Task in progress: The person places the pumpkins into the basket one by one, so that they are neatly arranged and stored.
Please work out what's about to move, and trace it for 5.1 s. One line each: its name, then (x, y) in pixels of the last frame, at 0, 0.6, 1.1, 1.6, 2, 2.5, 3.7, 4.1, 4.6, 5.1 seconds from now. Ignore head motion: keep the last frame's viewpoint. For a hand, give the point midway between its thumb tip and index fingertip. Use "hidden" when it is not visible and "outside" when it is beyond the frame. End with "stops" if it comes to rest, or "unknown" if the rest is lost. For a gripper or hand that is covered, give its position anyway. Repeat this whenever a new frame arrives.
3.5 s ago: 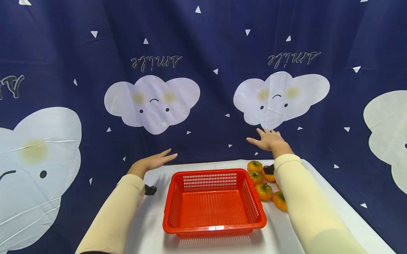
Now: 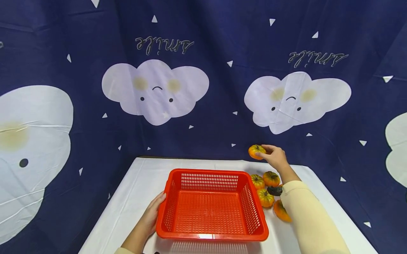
small orange pumpkin: (257, 152) (249, 151) (240, 154) (233, 155) (228, 157) (221, 159) (187, 178) (183, 187) (184, 192) (184, 194)
right hand: (260, 150) (252, 149) (244, 152) (236, 153) (231, 155) (224, 157) (190, 178) (185, 186) (185, 191) (185, 194)

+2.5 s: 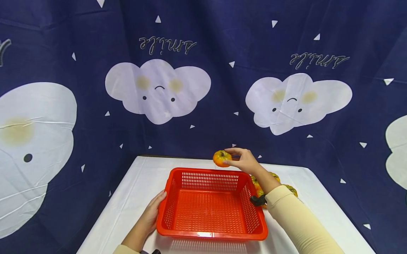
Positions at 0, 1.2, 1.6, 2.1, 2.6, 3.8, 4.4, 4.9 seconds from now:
small orange pumpkin: (222, 158) (189, 177) (184, 186) (185, 191) (184, 193) (188, 193) stops
right hand: (224, 157) (191, 177) (186, 184) (186, 190) (186, 193) (245, 147) (259, 163) (255, 172)

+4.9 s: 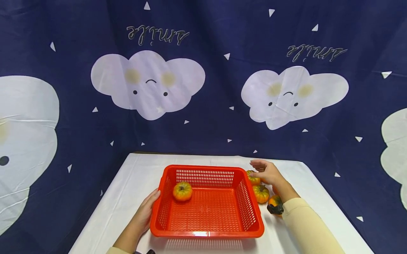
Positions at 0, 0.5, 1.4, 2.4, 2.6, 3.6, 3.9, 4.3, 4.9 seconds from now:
small orange pumpkin: (252, 178) (252, 177) (252, 177) (253, 175) (253, 174) (253, 161) (252, 159) (245, 154) (225, 157)
right hand: (251, 168) (250, 173) (251, 174) (252, 171) (253, 170) (253, 157) (252, 155) (245, 150) (226, 154)

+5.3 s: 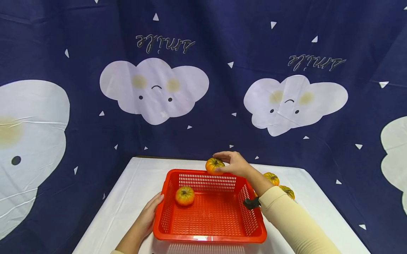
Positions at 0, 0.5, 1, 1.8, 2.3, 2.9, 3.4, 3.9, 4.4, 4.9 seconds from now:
small orange pumpkin: (215, 167) (203, 175) (193, 188) (184, 200) (182, 210) (181, 215) (179, 221) stops
right hand: (215, 164) (203, 173) (192, 186) (183, 198) (180, 209) (179, 213) (178, 220) (179, 212) (225, 156) (273, 158)

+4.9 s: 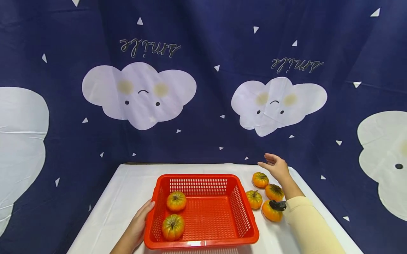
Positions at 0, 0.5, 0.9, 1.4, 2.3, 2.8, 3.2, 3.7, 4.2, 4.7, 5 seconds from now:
small orange pumpkin: (260, 180) (260, 180) (260, 179) (258, 178) (260, 173) (260, 171) (257, 168) (255, 168) (253, 164) (248, 163) (244, 162)
right hand: (262, 158) (264, 172) (261, 179) (257, 178) (258, 173) (259, 170) (256, 167) (255, 166) (253, 163) (248, 162) (244, 162)

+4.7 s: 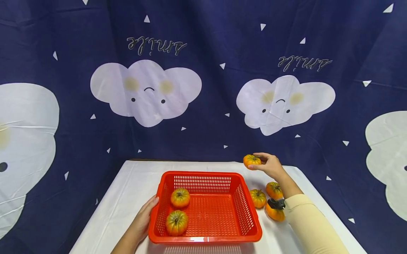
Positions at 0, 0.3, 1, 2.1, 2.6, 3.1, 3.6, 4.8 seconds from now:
small orange pumpkin: (252, 162) (248, 161) (242, 161) (229, 163) (216, 168) (211, 173) (203, 183) (199, 196)
right hand: (252, 160) (249, 161) (242, 161) (229, 163) (217, 167) (211, 173) (203, 182) (198, 197)

